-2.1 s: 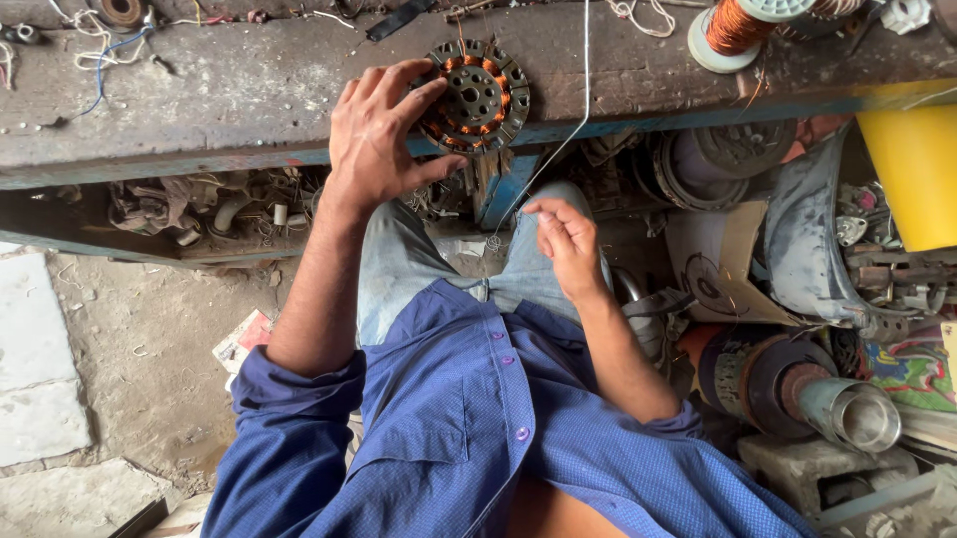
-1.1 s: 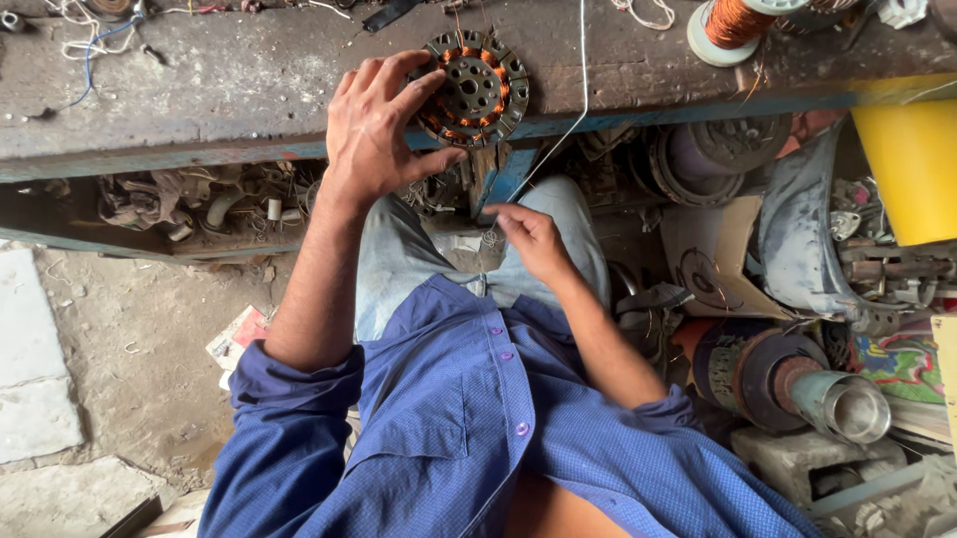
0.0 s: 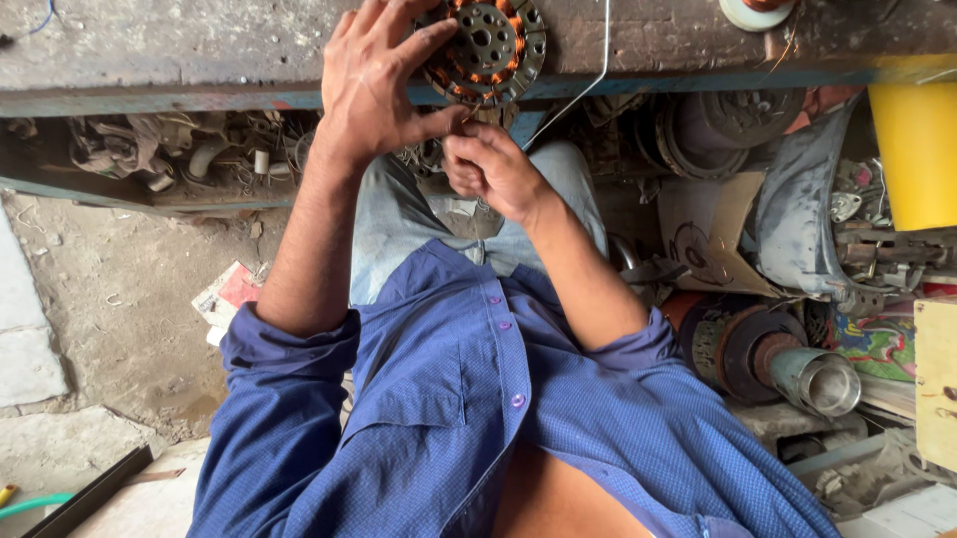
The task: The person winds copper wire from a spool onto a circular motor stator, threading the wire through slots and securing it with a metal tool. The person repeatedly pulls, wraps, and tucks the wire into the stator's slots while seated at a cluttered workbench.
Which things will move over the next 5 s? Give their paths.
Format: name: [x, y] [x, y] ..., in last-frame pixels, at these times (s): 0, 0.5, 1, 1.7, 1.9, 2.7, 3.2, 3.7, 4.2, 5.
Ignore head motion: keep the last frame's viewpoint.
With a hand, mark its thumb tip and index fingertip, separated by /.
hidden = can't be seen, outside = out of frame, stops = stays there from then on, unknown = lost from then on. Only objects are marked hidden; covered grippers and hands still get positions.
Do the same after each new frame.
thin copper wire strand: [473, 115] [506, 140] [510, 142] hidden hidden hidden [514, 131] [531, 125] [466, 145] hidden
left hand: [452, 116]/[447, 26] [453, 115]/[447, 32] [452, 116]/[450, 28] [455, 117]/[449, 30] [455, 114]/[450, 26] [461, 117]/[450, 26] [461, 112]/[447, 21] [461, 115]/[447, 23] [476, 111]/[458, 21] [477, 111]/[455, 17]
right hand: [453, 142]/[467, 161] [521, 168]/[527, 186] [549, 164]/[551, 183] [471, 209]/[474, 224] [489, 205]/[489, 217] [473, 142]/[470, 166] [531, 154]/[518, 174] [561, 155]/[542, 174] [447, 185]/[437, 196] [510, 171]/[500, 174]

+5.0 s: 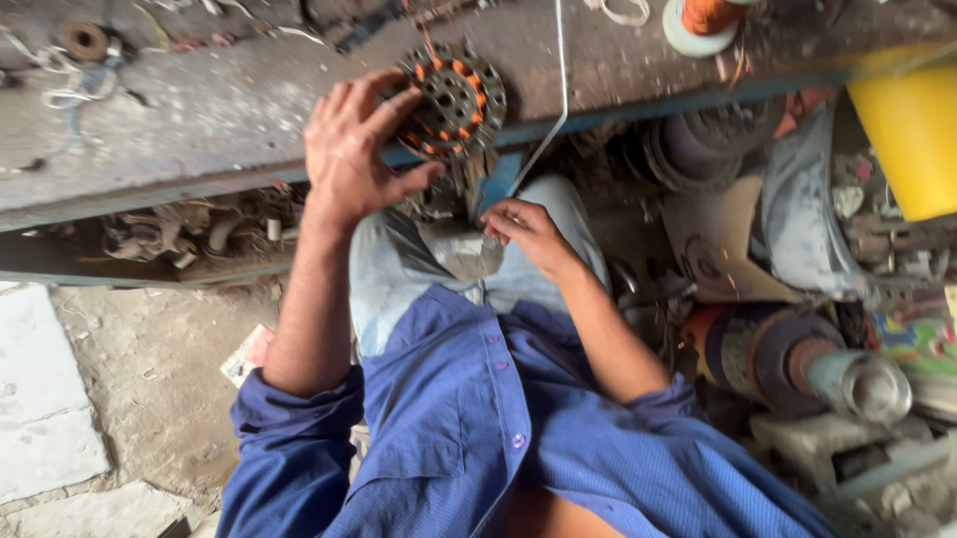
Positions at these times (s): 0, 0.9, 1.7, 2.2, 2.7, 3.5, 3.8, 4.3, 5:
thin copper wire strand: hidden [477, 155] [459, 176] [476, 187] [495, 179] [443, 209] [489, 198] [475, 159] [483, 164]
right hand: [493, 215]/[484, 219] [497, 171]/[485, 166] [480, 191]/[468, 189] [495, 209]/[486, 207] [521, 211]/[513, 210] [438, 250]/[428, 252] [511, 237]/[502, 234] [494, 184]/[485, 163] [502, 175]/[490, 175]

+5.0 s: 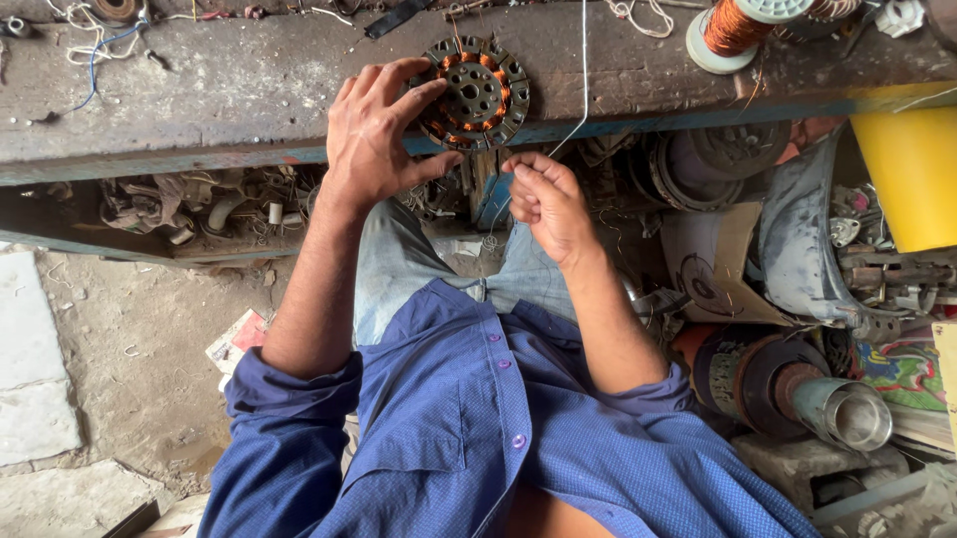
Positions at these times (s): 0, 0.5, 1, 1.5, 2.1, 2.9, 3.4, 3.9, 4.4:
thin copper wire strand: [502, 157] [459, 178] [514, 174] [457, 207] [492, 207] [487, 164] [475, 166] [507, 166] [510, 179]
left hand: [458, 161]/[440, 81] [457, 159]/[442, 79] [457, 159]/[441, 79] [458, 162]/[442, 82] [453, 163]/[440, 83] [471, 171]/[446, 87] [473, 170]/[448, 84] stops
right hand: [520, 169]/[508, 169] [460, 201]/[452, 197] [537, 201]/[529, 200] [473, 255]/[462, 251] [494, 256]/[483, 250] [503, 175]/[493, 178] [475, 187]/[465, 183] [524, 183]/[513, 182] [539, 194]/[522, 199]

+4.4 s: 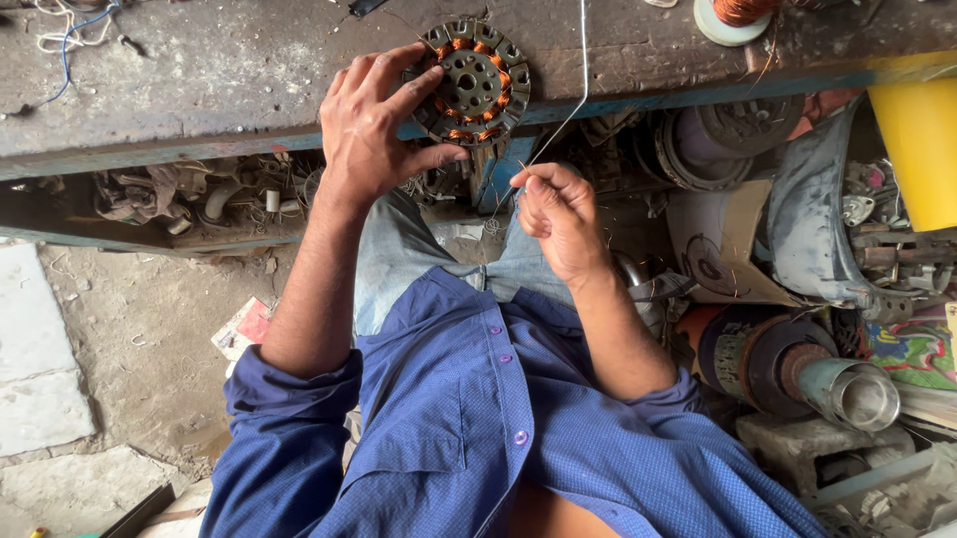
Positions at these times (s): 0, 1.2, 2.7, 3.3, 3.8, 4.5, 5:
thin copper wire strand: [504, 167] hidden [463, 169] [471, 176] [497, 177] [486, 199] [495, 163]
right hand: [535, 183]/[517, 188] [499, 148]/[493, 137] [460, 190]/[451, 186] [478, 202]/[466, 196] [519, 202]/[508, 200] [498, 258]/[484, 255] [485, 228]/[494, 180]

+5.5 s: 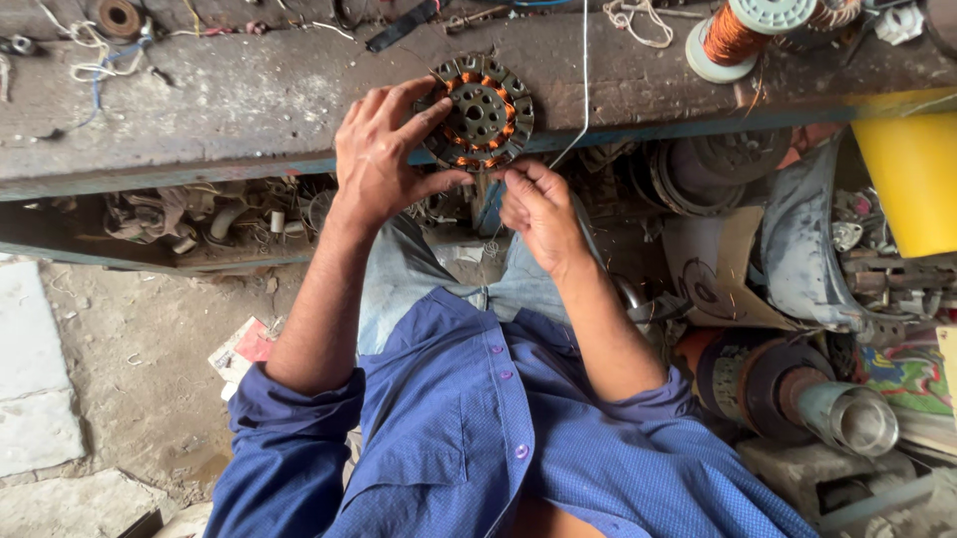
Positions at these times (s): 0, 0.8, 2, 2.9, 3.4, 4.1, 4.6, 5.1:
thin copper wire strand: [495, 172] [494, 201] [485, 217] [495, 178] [503, 176] [485, 200] [482, 185] [478, 189]
right hand: [511, 177]/[501, 180] [507, 224]/[497, 225] [485, 262]/[481, 248] [523, 186]/[501, 185] [528, 186]/[510, 184] [491, 226]/[483, 214] [501, 190]/[484, 189] [500, 204]/[481, 202]

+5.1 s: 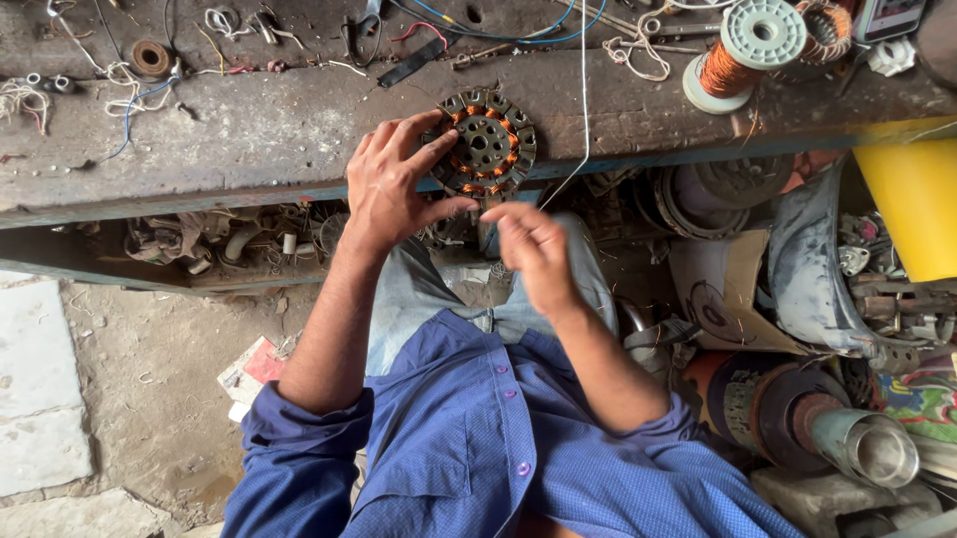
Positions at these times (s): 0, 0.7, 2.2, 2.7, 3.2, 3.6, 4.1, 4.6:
thin copper wire strand: [484, 209] [499, 213] [502, 234] [533, 224] [494, 259] [504, 238] [490, 205] [488, 219]
right hand: [505, 223]/[487, 221] [515, 232]/[502, 229] [519, 273]/[508, 268] [572, 290]/[557, 286] [508, 341]/[491, 337] [516, 290]/[508, 292] [500, 221]/[482, 223] [498, 233]/[483, 244]

